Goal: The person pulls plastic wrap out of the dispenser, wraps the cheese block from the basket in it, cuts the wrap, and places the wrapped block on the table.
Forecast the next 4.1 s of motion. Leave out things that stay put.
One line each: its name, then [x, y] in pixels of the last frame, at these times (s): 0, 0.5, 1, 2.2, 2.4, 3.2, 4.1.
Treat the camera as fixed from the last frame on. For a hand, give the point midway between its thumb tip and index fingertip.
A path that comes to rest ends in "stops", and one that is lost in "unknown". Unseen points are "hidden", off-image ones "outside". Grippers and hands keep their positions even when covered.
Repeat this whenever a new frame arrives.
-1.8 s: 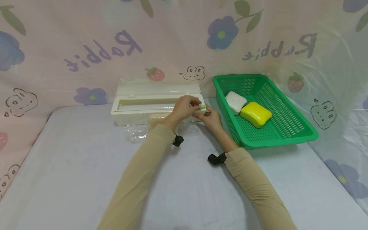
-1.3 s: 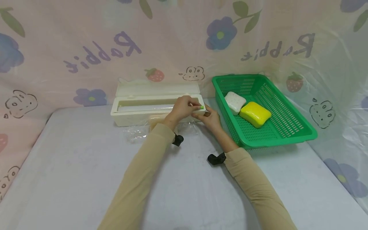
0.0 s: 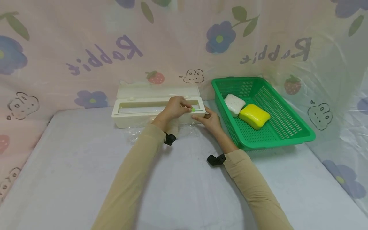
green cutter slider: [193, 109] [186, 109] [184, 110] [163, 111] [161, 111] [141, 112] [124, 113]
left hand: [193, 109] [186, 110] [183, 110] [162, 111] [160, 111] [139, 112] [121, 113]

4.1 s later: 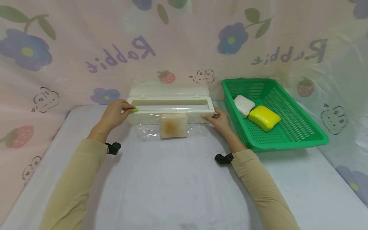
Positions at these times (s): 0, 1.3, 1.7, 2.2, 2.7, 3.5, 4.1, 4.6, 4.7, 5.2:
green cutter slider: [136, 110] [128, 110] stops
left hand: [134, 110] [125, 110] [126, 125] [140, 139] [152, 143] [166, 141] [165, 137] [165, 134] [165, 134] [164, 130]
right hand: [209, 110] [214, 108] [209, 107] [199, 110] [191, 112] [181, 117] [180, 120] [184, 122] [184, 122] [183, 127]

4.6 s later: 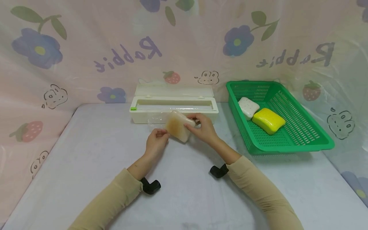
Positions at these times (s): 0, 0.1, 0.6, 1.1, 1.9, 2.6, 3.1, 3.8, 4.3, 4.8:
cream cheese block in clear plastic wrap: [179, 127] [179, 127] [177, 132] [179, 142] [179, 145] stops
right hand: [188, 122] [188, 123] [187, 127] [186, 131] [186, 137] [186, 131] stops

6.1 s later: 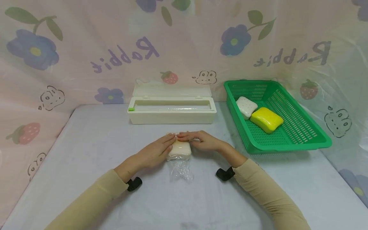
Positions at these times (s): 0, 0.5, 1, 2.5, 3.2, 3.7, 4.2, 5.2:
left hand: [175, 143] [169, 147] [176, 148] [175, 145] [175, 147] [175, 151] [176, 151] [179, 153]
right hand: [185, 142] [188, 147] [184, 152] [182, 144] [185, 144] [185, 149] [187, 141] [185, 140]

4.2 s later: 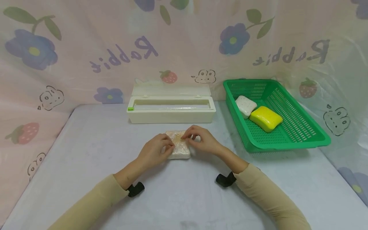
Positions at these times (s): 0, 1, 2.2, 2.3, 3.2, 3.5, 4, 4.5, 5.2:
cream cheese block in clear plastic wrap: [177, 145] [180, 143] [174, 137] [173, 137] [163, 136] [154, 137] [139, 139] [126, 136] [103, 134]
left hand: [175, 150] [178, 153] [163, 131] [162, 130] [156, 137] [147, 138] [131, 140] [117, 140] [94, 138]
right hand: [187, 140] [184, 139] [185, 134] [186, 134] [177, 131] [168, 135] [152, 142] [139, 140] [119, 136]

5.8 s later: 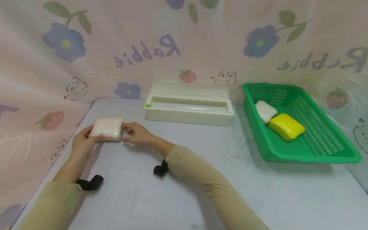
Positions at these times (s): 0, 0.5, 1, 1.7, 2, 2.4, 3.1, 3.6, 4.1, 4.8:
left hand: [96, 130] [88, 129] [84, 127] [109, 122] [120, 120] [130, 119] [145, 113] [155, 107] [162, 104] [162, 107]
right hand: [123, 132] [116, 132] [122, 133] [141, 131] [152, 131] [162, 131] [181, 127] [200, 116] [215, 111] [221, 110]

